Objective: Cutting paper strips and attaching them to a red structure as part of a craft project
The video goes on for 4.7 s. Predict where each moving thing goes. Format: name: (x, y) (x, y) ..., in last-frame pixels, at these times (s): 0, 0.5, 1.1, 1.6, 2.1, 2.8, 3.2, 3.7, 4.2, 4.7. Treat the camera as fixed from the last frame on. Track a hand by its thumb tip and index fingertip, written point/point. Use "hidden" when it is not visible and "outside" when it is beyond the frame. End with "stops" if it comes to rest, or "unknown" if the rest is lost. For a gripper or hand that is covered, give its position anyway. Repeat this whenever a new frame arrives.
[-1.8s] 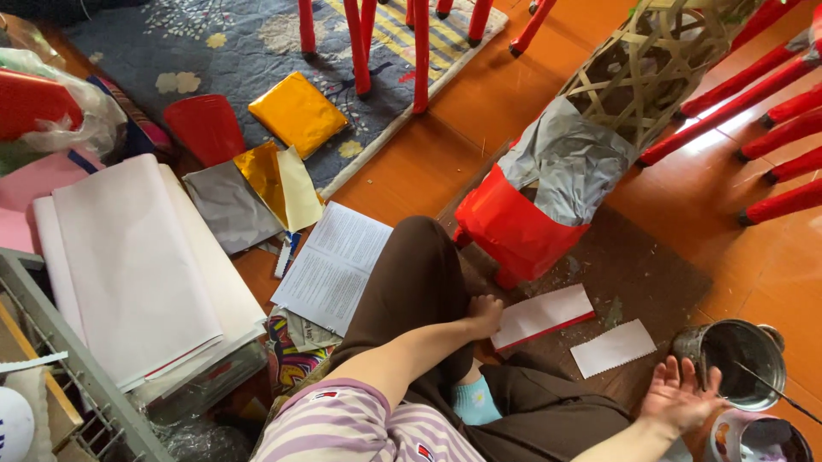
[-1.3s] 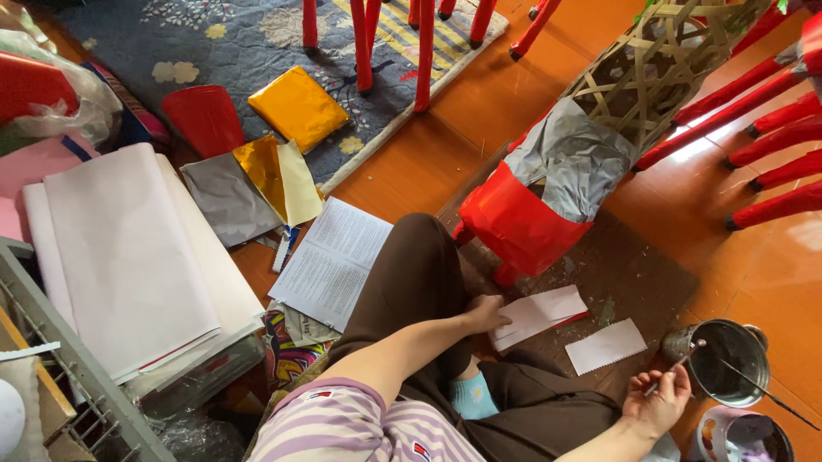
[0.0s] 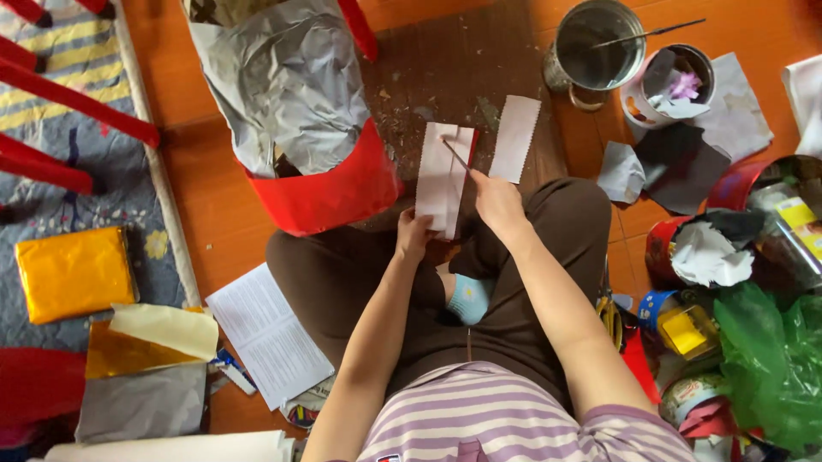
thin glue stick: (460, 158) (454, 227) (464, 247) (431, 157) (425, 154) (555, 72) (576, 90) stops
red paper strip with white back: (438, 176) (438, 177) (428, 172) (428, 172) (427, 173) (428, 174) (428, 181) (420, 191) (419, 198) (417, 207)
left hand: (434, 214)/(420, 206) (439, 214)/(437, 210) (424, 204)/(430, 204) (430, 213)/(433, 210) (429, 212)/(431, 210) (429, 212)/(434, 211) (429, 215)/(428, 209) (419, 221)/(418, 218) (427, 239)/(424, 236) (429, 242)/(427, 240)
right hand: (482, 187)/(471, 177) (478, 261)/(468, 243) (489, 284)/(478, 264) (455, 194)/(445, 178) (445, 190)/(437, 179) (553, 122)/(555, 102) (461, 208)/(461, 204) (435, 238)/(436, 240) stops

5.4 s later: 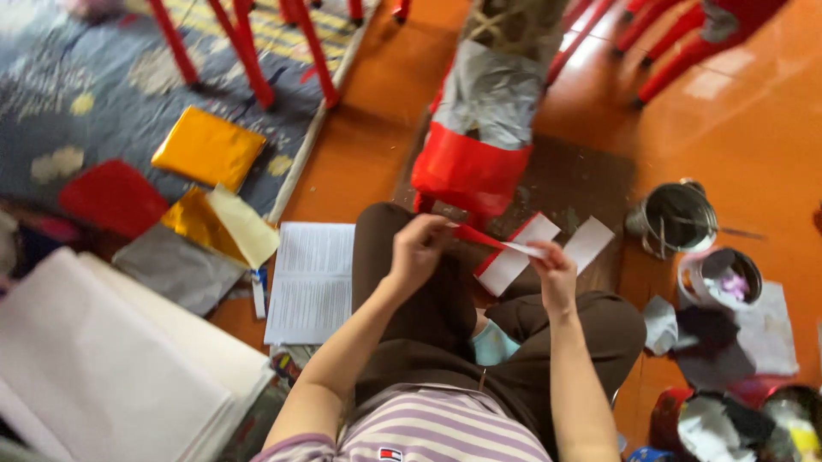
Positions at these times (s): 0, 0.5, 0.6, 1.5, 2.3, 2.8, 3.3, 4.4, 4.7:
red paper strip with white back: (495, 241) (483, 133) (482, 129) (485, 142) (483, 148) (481, 149) (475, 149) (471, 149) (462, 157)
left hand: (454, 231)/(455, 225) (391, 99)/(400, 115) (391, 85)/(399, 116) (412, 101)/(410, 126) (408, 103)/(411, 129) (416, 110)/(418, 132) (426, 115)/(426, 136) (421, 142)/(430, 120) (394, 153)/(401, 138)
right hand: (526, 257)/(532, 244) (569, 153)/(545, 165) (569, 150)/(543, 163) (553, 163)/(533, 181) (553, 171)/(535, 187) (542, 162)/(526, 178) (530, 162)/(520, 169) (521, 171)/(522, 142) (520, 185)/(528, 160)

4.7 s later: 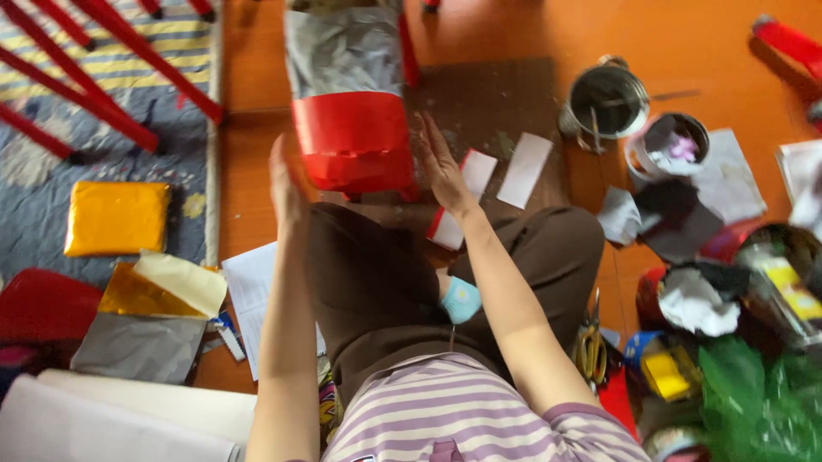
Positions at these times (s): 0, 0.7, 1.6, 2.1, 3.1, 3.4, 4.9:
thin glue stick: (595, 128) (595, 128) (587, 124) (583, 121) (447, 157) (455, 229) (464, 160)
red paper strip with white back: (470, 186) (470, 186) (470, 175) (461, 176) (437, 178) stops
left hand: (282, 158)/(286, 138) (451, 241)/(435, 215) (446, 222)/(445, 207) (448, 207)/(444, 206) (442, 214)/(444, 216) (443, 219)/(444, 217) (436, 217)/(429, 215)
right hand: (422, 142)/(422, 112) (637, 148)/(628, 143) (574, 157)/(585, 145) (583, 162)/(570, 159) (469, 193)/(459, 181) (477, 262)/(471, 250) (476, 191)/(472, 178)

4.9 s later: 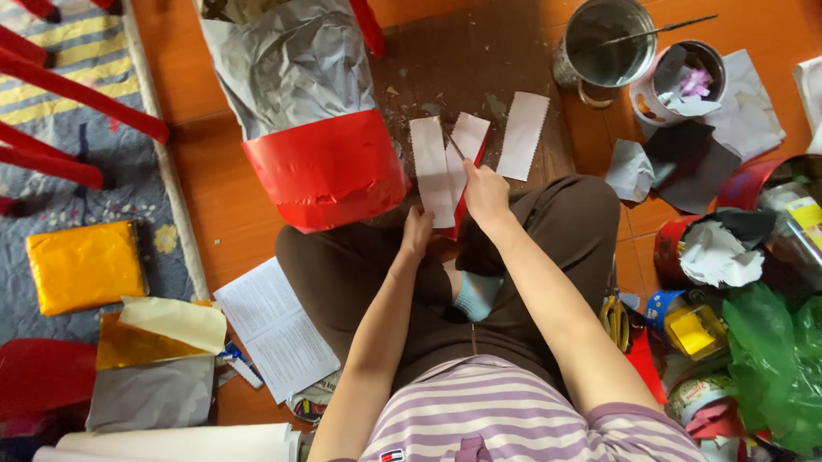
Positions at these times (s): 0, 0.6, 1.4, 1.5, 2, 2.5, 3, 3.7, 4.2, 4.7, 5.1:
thin glue stick: (456, 146) (544, 73) (630, 86) stops
red paper strip with white back: (432, 172) (431, 173) (437, 225) (442, 232) (409, 236) (337, 164) (320, 111) (323, 115) (315, 124) (309, 131) (305, 131)
left hand: (434, 211)/(425, 207) (425, 225)/(435, 209) (431, 227)/(428, 222) (434, 249)/(430, 237) (340, 308)/(335, 303) (237, 236)/(228, 229) (218, 171)/(211, 125) (251, 162)/(243, 125) (254, 171)/(244, 130) stops
right hand: (474, 179)/(467, 164) (530, 124)/(540, 110) (468, 219)/(452, 170) (444, 235)/(432, 203) (462, 197)/(466, 190) (432, 105)/(435, 114) (427, 80)/(423, 112) (393, 109)/(391, 129) (380, 131)/(374, 105) (366, 140)/(347, 86) (360, 146)/(342, 90)

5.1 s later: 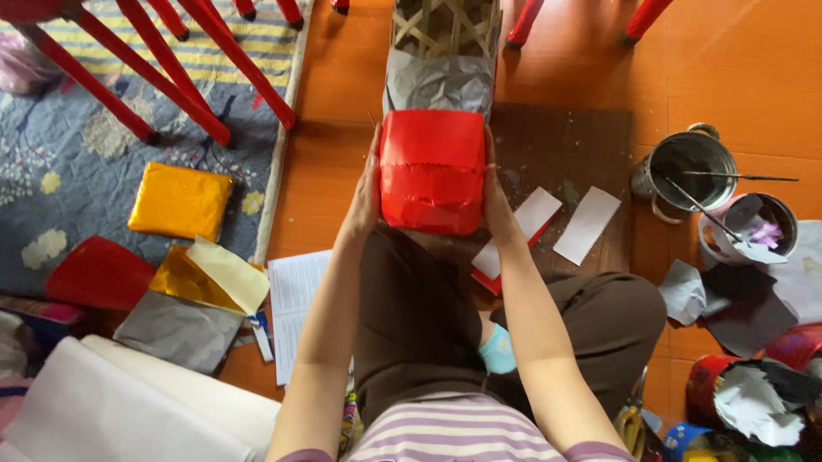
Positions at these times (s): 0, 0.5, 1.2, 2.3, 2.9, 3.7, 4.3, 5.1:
thin glue stick: (703, 209) (703, 209) (721, 188) (652, 181) (509, 213) (519, 295) (507, 207) (531, 188)
red paper strip with white back: (524, 225) (524, 225) (524, 225) (503, 226) (496, 226) (500, 221) (494, 222) (492, 222)
left hand: (374, 155)/(379, 125) (415, 241)/(422, 241) (496, 264)/(484, 251) (493, 253)/(492, 242) (492, 242)/(480, 242) (490, 243)/(483, 247) (489, 247)/(486, 251) (472, 272)/(484, 259)
right hand: (485, 155)/(475, 117) (536, 233)/(540, 219) (711, 196)/(706, 194) (649, 212)/(639, 206) (527, 239)/(518, 224) (538, 335)/(534, 319) (522, 248)/(518, 228) (529, 227)/(533, 205)

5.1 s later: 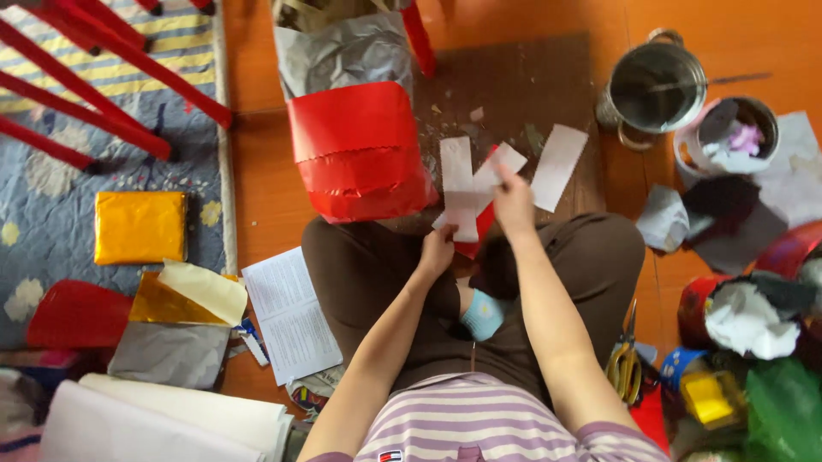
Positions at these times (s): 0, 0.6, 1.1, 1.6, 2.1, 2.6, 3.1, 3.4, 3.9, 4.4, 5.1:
red paper strip with white back: (457, 189) (463, 191) (487, 225) (423, 243) (372, 93) (375, 93) (376, 93) (377, 100) (374, 105) (371, 106) (362, 95)
left hand: (449, 242)/(459, 226) (468, 232)/(464, 231) (457, 258)/(454, 248) (391, 261)/(396, 261) (247, 135)/(243, 126) (286, 132)/(286, 95) (302, 133)/(308, 98) (297, 140)/(300, 105) (306, 140)/(310, 109) (304, 145)/(312, 119) (357, 253)/(358, 244)
right hand: (494, 187)/(495, 164) (617, 137)/(613, 132) (487, 231)/(481, 218) (463, 279)/(440, 240) (464, 74)/(462, 69) (445, 75)/(428, 91) (432, 88)/(421, 99) (433, 87)/(417, 87) (424, 99)/(426, 83) (420, 126)/(417, 77) (479, 236)/(481, 227)

